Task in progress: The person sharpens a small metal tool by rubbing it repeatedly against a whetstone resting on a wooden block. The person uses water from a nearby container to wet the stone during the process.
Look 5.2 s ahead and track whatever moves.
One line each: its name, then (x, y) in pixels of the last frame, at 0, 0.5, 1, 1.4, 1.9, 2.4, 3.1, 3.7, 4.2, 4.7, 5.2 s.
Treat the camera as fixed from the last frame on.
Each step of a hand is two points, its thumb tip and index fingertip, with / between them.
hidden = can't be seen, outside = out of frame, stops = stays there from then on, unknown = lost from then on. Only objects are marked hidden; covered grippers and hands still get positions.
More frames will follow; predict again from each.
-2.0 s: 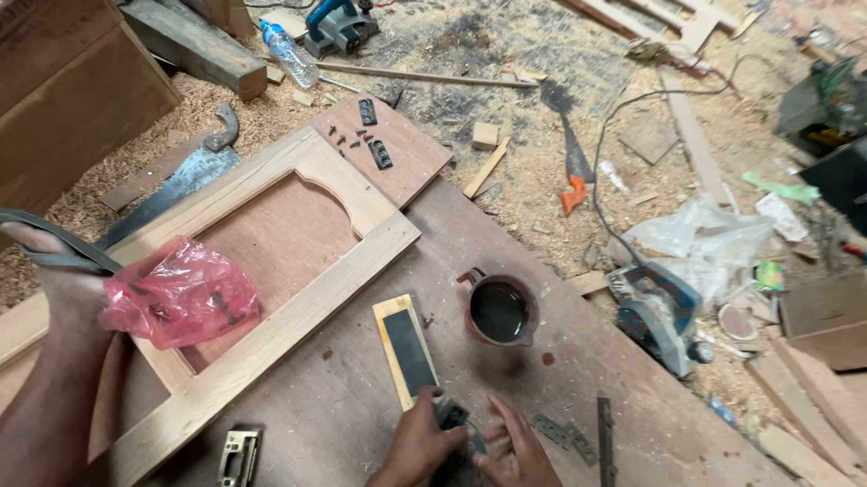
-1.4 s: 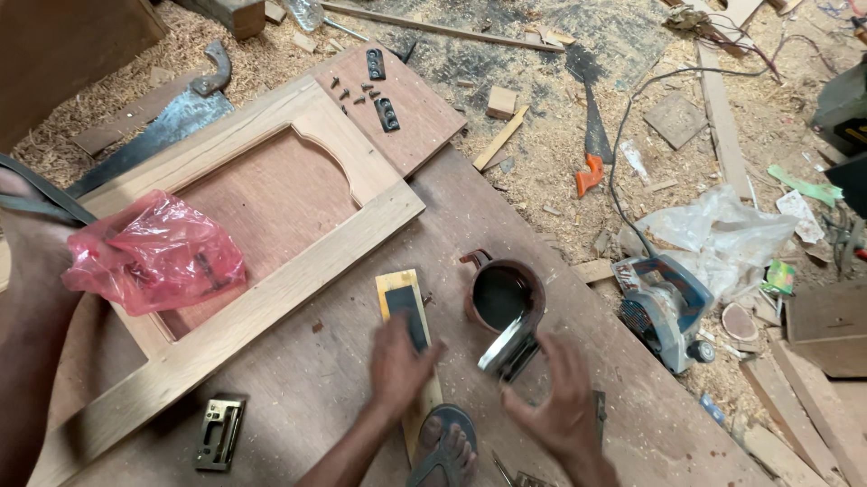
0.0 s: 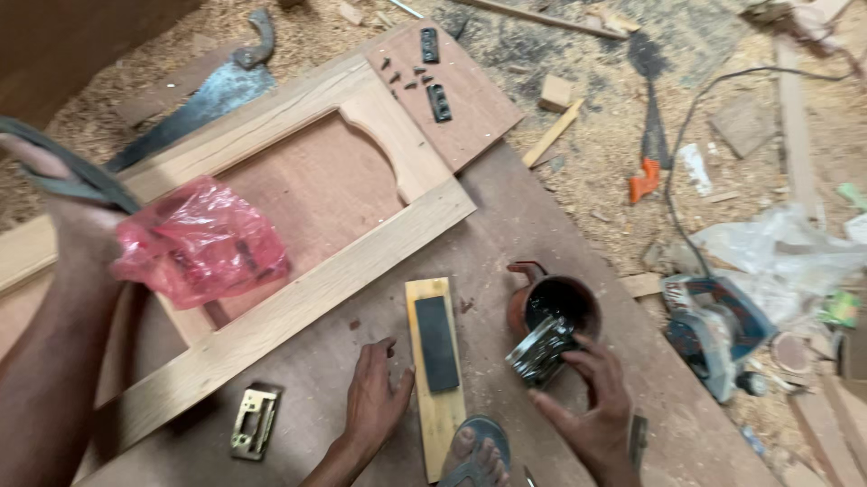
metal planer blade in black sharpening holder: (542, 350) (482, 359) (460, 327) (452, 314) (447, 289) (454, 287) (453, 342) (451, 364) (450, 354) (449, 345) (449, 329)
left hand: (407, 373)/(387, 338) (484, 392)/(467, 354) (453, 349)/(443, 328) (446, 339)/(436, 316) (441, 312)/(430, 297) (448, 312)/(440, 295) (446, 361)/(439, 332) (443, 388)/(437, 358) (443, 375)/(436, 346) (442, 372)/(436, 344) (443, 352)/(437, 326)
right hand: (535, 389)/(567, 348) (477, 387)/(504, 347) (456, 347)/(455, 316) (452, 334)/(447, 306) (444, 310)/(442, 283) (451, 309)/(449, 285) (452, 360)/(449, 333) (450, 379)/(446, 349) (448, 368)/(446, 340) (448, 366)/(445, 338) (449, 348)/(447, 321)

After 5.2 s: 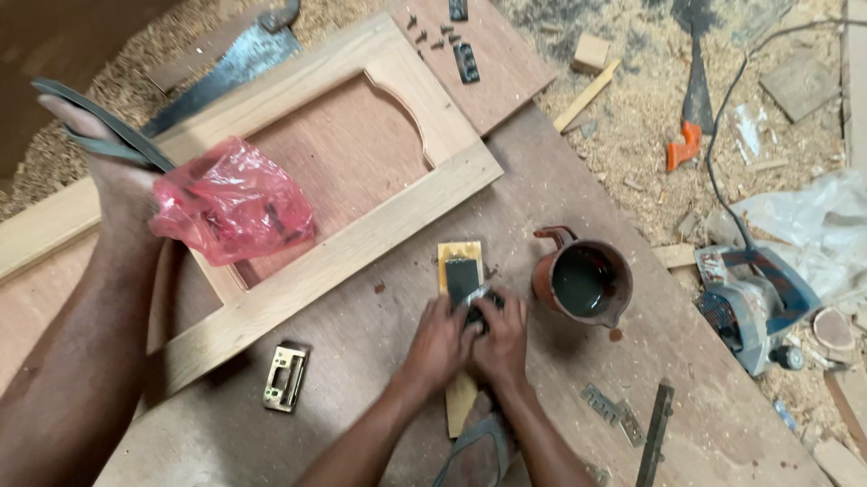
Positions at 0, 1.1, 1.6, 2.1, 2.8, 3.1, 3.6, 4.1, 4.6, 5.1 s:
metal planer blade in black sharpening holder: (480, 306) (478, 321) (477, 310) (480, 295) (476, 350) (481, 275) (483, 260) (488, 272) (483, 281) (477, 294)
left hand: (474, 328)/(468, 303) (470, 345)/(465, 316) (472, 335)/(465, 307) (472, 316)/(467, 291) (468, 376)/(460, 347) (474, 289)/(465, 270) (474, 285)/(469, 266) (477, 298)/(473, 278) (475, 303)/(470, 282) (470, 316)/(464, 295)
right hand: (479, 325)/(478, 298) (477, 339)/(475, 312) (474, 330)/(473, 306) (477, 312)/(476, 287) (475, 368)/(469, 342) (477, 287)/(476, 263) (480, 282)/(478, 257) (484, 295)/(479, 273) (483, 304)/(478, 282) (477, 311)/(474, 289)

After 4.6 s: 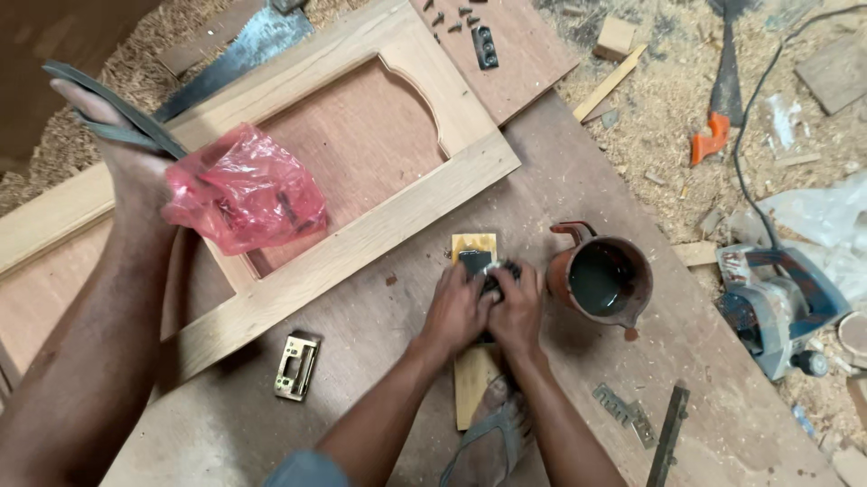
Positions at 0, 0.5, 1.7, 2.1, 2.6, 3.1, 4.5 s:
metal planer blade in black sharpening holder: (497, 277) (491, 290) (494, 287) (507, 294) hidden hidden (508, 307)
left hand: (488, 299)/(484, 278) (483, 312)/(478, 291) (32, 103)/(146, 94) (50, 86)/(155, 85) (2, 88)/(129, 79) outside/(128, 77) (502, 328)/(495, 304)
right hand: (496, 300)/(492, 277) (491, 306)/(488, 284) (491, 295)/(491, 274) (499, 291)/(500, 270) (489, 277)/(491, 256) (492, 270)/(496, 248) (506, 321)/(506, 297)

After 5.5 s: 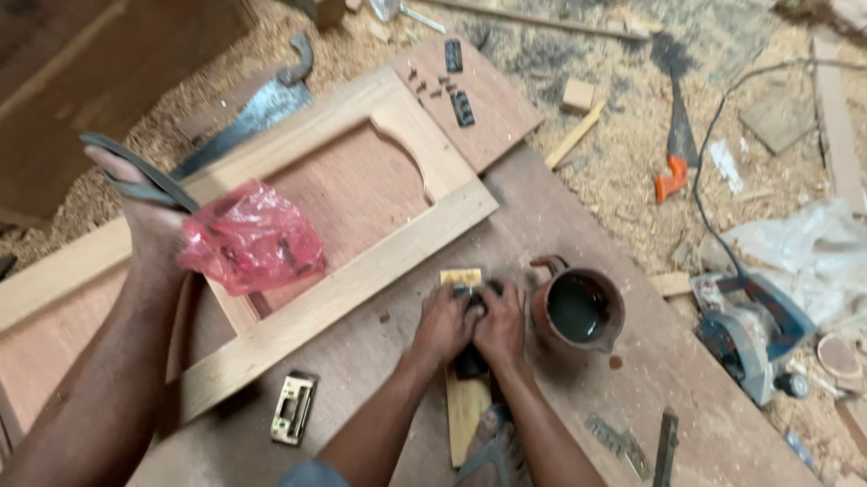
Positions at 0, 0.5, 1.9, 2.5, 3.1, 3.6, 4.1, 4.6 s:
metal planer blade in black sharpening holder: (484, 295) (482, 298) (471, 354) (470, 346) (469, 333) (468, 352) (469, 369) (469, 381)
left hand: (477, 310)/(471, 295) (474, 316)/(471, 298) (462, 385)/(456, 356) (462, 372)/(458, 344) (461, 355)/(458, 329) (460, 379)/(454, 351) (463, 394)/(456, 368) (464, 402)/(457, 373)
right hand: (481, 314)/(477, 290) (479, 312)/(476, 289) (468, 372)/(463, 346) (469, 366)/(461, 341) (470, 348)/(464, 325) (468, 370)/(461, 345) (470, 385)/(462, 361) (470, 399)/(460, 373)

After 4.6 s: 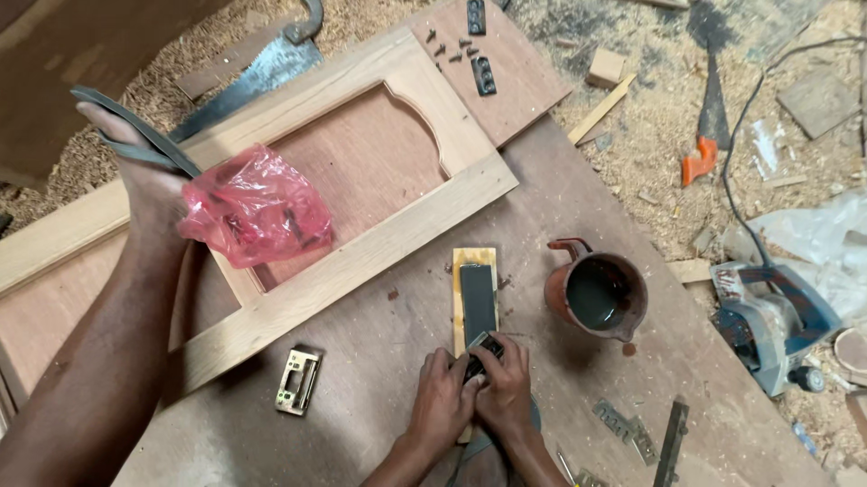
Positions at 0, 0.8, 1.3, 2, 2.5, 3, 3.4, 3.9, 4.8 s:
metal planer blade in black sharpening holder: (482, 356) (489, 273) (491, 277) (494, 279) (496, 267) (494, 267) (502, 331) (496, 349) (501, 297)
left hand: (476, 376)/(470, 347) (482, 292)/(477, 277) (486, 296)/(480, 274) (484, 293)/(480, 277) (487, 285)/(483, 272) (486, 287)/(484, 267) (494, 352)/(491, 326) (490, 363)/(485, 336) (493, 314)/(492, 289)
right hand: (482, 374)/(475, 347) (488, 294)/(483, 271) (490, 292)/(485, 271) (490, 291)/(485, 269) (493, 281)/(488, 259) (492, 287)/(487, 265) (500, 347)/(497, 325) (494, 363)/(490, 337) (496, 311)/(492, 289)

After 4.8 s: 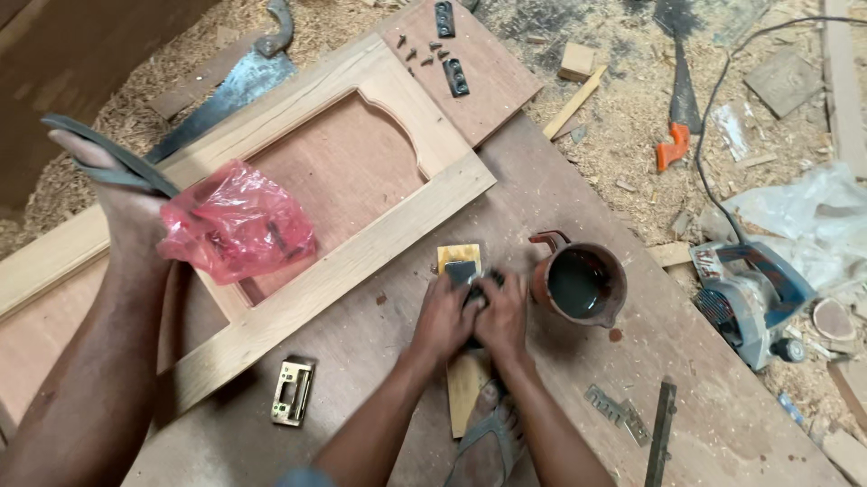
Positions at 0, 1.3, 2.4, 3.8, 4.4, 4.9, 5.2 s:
metal planer blade in black sharpening holder: (484, 285) (484, 337) (489, 342) (493, 295) (484, 308) (494, 290) (488, 312)
left hand: (476, 302)/(475, 279) (479, 359)/(470, 335) (483, 365)/(476, 337) (485, 311)/(483, 289) (480, 328)/(475, 307) (487, 303)/(483, 287) (481, 337)/(477, 313)
right hand: (480, 300)/(475, 279) (483, 356)/(476, 329) (487, 356)/(482, 334) (489, 309)/(485, 288) (485, 324)/(479, 301) (491, 300)/(486, 279) (489, 333)/(483, 310)

